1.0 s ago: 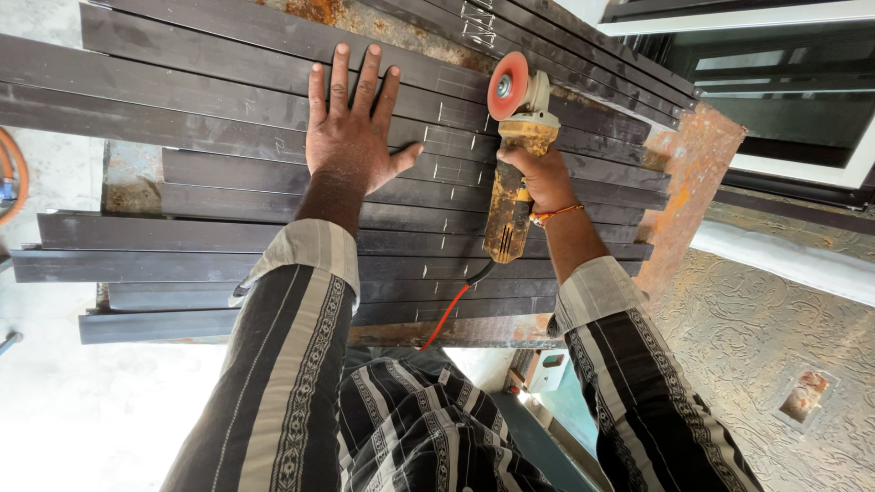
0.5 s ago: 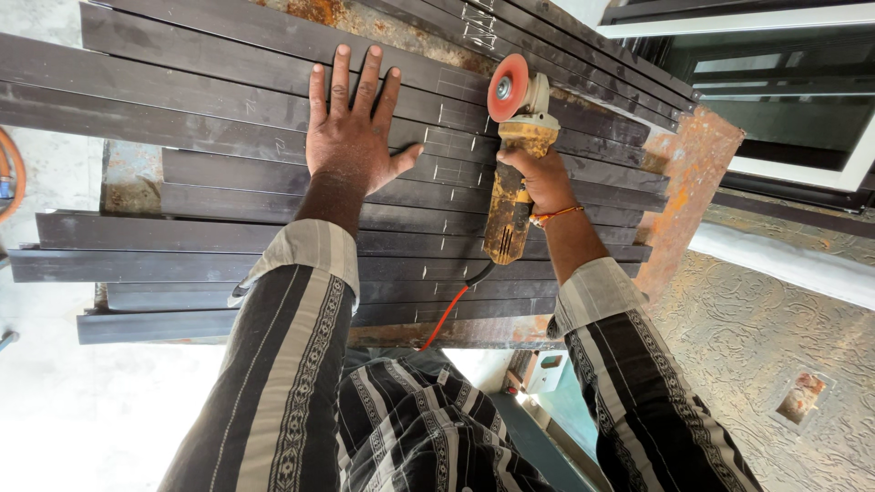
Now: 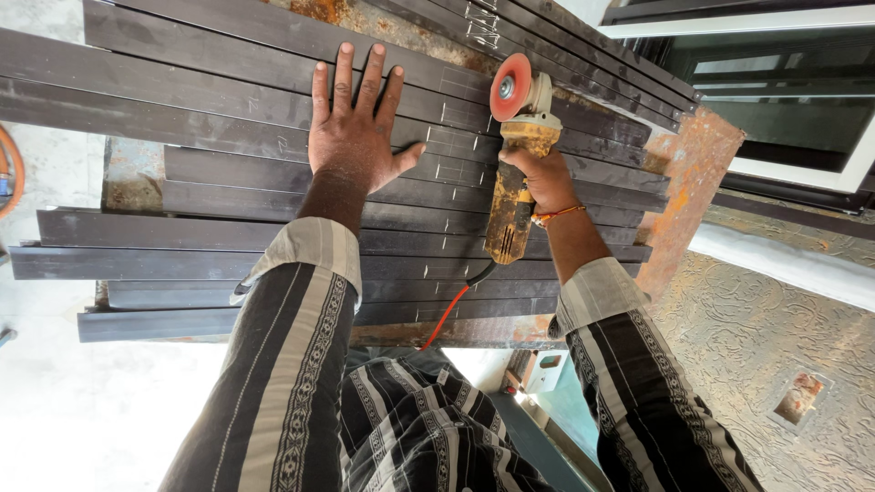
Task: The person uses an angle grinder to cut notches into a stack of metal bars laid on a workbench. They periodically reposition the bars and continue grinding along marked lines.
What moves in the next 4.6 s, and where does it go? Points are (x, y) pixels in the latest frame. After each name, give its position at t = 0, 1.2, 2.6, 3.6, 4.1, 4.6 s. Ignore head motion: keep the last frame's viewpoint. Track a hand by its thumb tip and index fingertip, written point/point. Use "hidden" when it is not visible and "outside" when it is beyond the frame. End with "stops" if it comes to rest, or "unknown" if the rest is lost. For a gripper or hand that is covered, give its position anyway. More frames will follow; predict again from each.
yellow angle grinder with red disc: (521, 161) (496, 159) (476, 156) (545, 224) (615, 342) (562, 324)
left hand: (422, 146)/(398, 67) (420, 145)/(396, 69) (419, 147)/(398, 72) (432, 143)/(412, 71) (401, 203)/(383, 141) (399, 352)/(375, 310)
right hand: (506, 154)/(507, 140) (482, 151)/(485, 137) (461, 147)/(463, 133) (550, 218)/(535, 202) (629, 333)/(607, 311) (552, 334)/(544, 310)

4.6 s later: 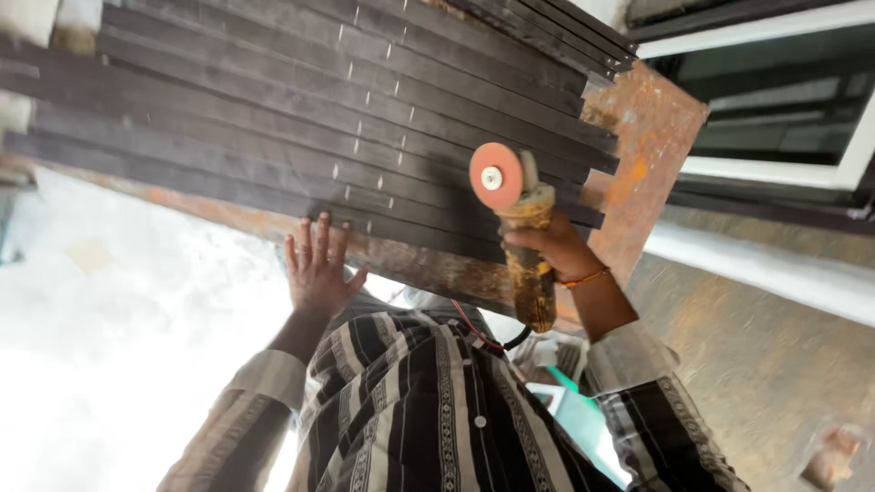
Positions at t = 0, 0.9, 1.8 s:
yellow angle grinder with red disc: (524, 236) (508, 225) (623, 178)
left hand: (368, 273)/(348, 229) (457, 231)/(417, 208) (450, 199)/(411, 172)
right hand: (512, 243)/(508, 225) (494, 233)/(490, 214) (606, 183)/(595, 171)

